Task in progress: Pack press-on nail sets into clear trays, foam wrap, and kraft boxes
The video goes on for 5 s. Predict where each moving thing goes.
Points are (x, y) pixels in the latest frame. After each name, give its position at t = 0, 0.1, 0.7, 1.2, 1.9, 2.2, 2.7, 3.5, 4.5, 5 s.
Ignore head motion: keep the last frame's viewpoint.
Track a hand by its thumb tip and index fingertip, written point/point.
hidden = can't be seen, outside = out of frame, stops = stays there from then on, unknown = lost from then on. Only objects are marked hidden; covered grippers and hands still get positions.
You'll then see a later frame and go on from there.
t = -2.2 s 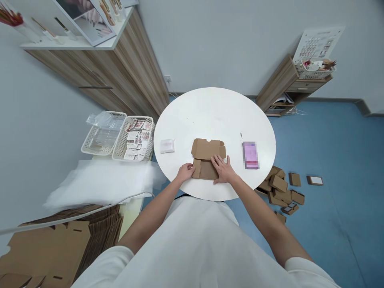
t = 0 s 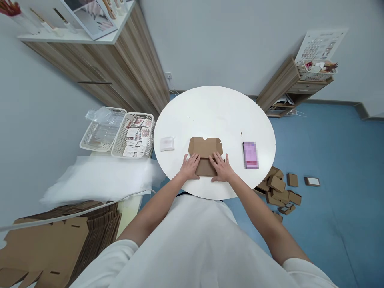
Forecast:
kraft cardboard mailer box: (205, 158) (206, 157) (206, 158) (206, 158) (205, 157) (206, 157) (207, 157) (210, 153) stops
right hand: (212, 179)/(211, 156) (218, 171)/(224, 154) (230, 168)/(226, 164) (222, 168)/(220, 162) (219, 167)/(220, 164) (220, 168)/(220, 166) (220, 169)/(221, 166) (222, 167)/(223, 164) (172, 144)/(177, 137) (171, 150)/(170, 144)

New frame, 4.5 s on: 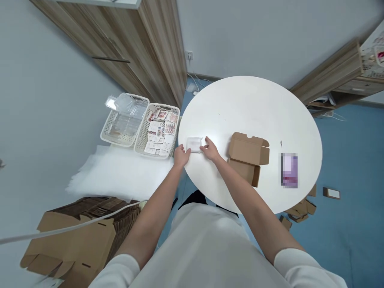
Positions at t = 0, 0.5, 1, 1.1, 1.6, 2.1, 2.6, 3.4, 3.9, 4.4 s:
kraft cardboard mailer box: (246, 160) (246, 160) (246, 160) (246, 160) (246, 160) (246, 160) (245, 161) (244, 160) (247, 162) (245, 174)
white foam-wrapped nail set: (194, 145) (197, 148) (230, 166) (238, 170) (244, 171) stops
left hand: (190, 149)/(182, 144) (193, 154)/(194, 149) (225, 167)/(225, 164) (233, 171)/(231, 166) (240, 173)/(238, 169) (238, 177)/(238, 168) (231, 175)/(231, 170) (226, 141)/(227, 146) (225, 147)/(233, 150) (230, 160)/(233, 162)
right hand: (201, 147)/(206, 137) (201, 153)/(198, 146) (237, 171)/(237, 163) (248, 175)/(244, 169) (256, 176)/(254, 168) (251, 182)/(246, 176) (259, 185)/(254, 176) (275, 150)/(266, 152) (271, 164)/(265, 153) (273, 180)/(265, 170)

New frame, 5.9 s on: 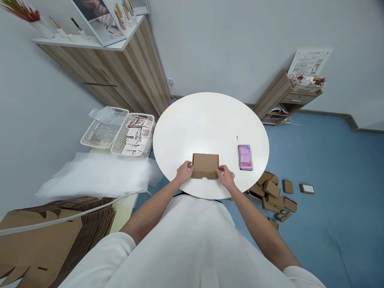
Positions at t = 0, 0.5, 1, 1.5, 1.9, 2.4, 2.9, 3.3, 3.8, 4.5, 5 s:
left hand: (193, 167)/(192, 164) (190, 161)/(192, 156) (193, 165)/(199, 161) (192, 164)/(198, 161) (193, 164)/(195, 159) (194, 164)/(196, 159) (196, 168)/(197, 156) (195, 165)/(196, 158) (195, 164)/(197, 156) (195, 156)/(192, 153) (195, 161)/(195, 156)
right hand: (219, 170)/(219, 169) (222, 168)/(218, 162) (224, 169)/(217, 159) (224, 165)/(221, 157) (222, 162)/(219, 156) (222, 162)/(220, 154) (221, 162)/(220, 155) (221, 162)/(219, 156) (223, 163)/(219, 155) (223, 157)/(223, 155) (221, 162)/(220, 157)

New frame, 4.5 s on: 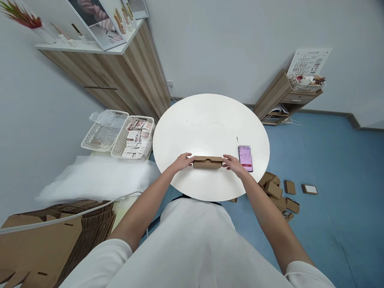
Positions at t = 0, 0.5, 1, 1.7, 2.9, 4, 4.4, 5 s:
kraft cardboard mailer box: (208, 162) (207, 163) (211, 162) (211, 168) (243, 170) hidden hidden hidden
left hand: (195, 158)/(192, 155) (194, 162)/(195, 158) (201, 166)/(200, 164) (197, 168)/(195, 166) (231, 170)/(228, 163) (302, 183)/(294, 170) (216, 171)/(212, 165) (125, 176)/(123, 172)
right hand: (223, 159)/(223, 156) (221, 164)/(220, 158) (226, 170)/(224, 164) (227, 170)/(228, 165) (257, 180)/(256, 176) (321, 202)/(322, 198) (243, 171)/(239, 168) (143, 158)/(141, 155)

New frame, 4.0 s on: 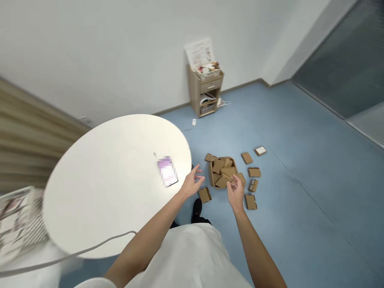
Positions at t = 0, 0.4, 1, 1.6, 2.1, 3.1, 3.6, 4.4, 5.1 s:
press-on nail set card: hidden hidden hidden hidden outside outside (10, 241) (72, 216) (65, 205)
left hand: (203, 178)/(199, 165) (103, 224)/(105, 216) outside outside outside outside outside/(8, 236) (61, 226)/(64, 215) (56, 216)/(60, 203)
right hand: (229, 183)/(233, 175) (137, 204)/(140, 198) outside outside outside/(2, 208) outside (5, 240)/(20, 233) (76, 215)/(80, 211) (68, 209)/(72, 202)

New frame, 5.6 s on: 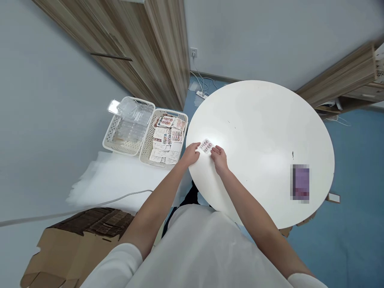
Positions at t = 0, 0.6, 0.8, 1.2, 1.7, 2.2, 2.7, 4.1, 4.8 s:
left hand: (196, 153)/(201, 143) (200, 149)/(205, 140) (201, 150)/(205, 141) (200, 156)/(202, 145) (199, 152)/(200, 144) (199, 153)/(201, 145) (198, 152)/(199, 146) (123, 153)/(121, 148) (122, 142)/(121, 132)
right hand: (212, 154)/(216, 147) (214, 160)/(216, 154) (213, 158)/(216, 151) (214, 152)/(217, 143) (214, 155)/(216, 146) (213, 155)/(215, 146) (214, 155)/(216, 148) (148, 158)/(144, 151) (131, 146)/(125, 136)

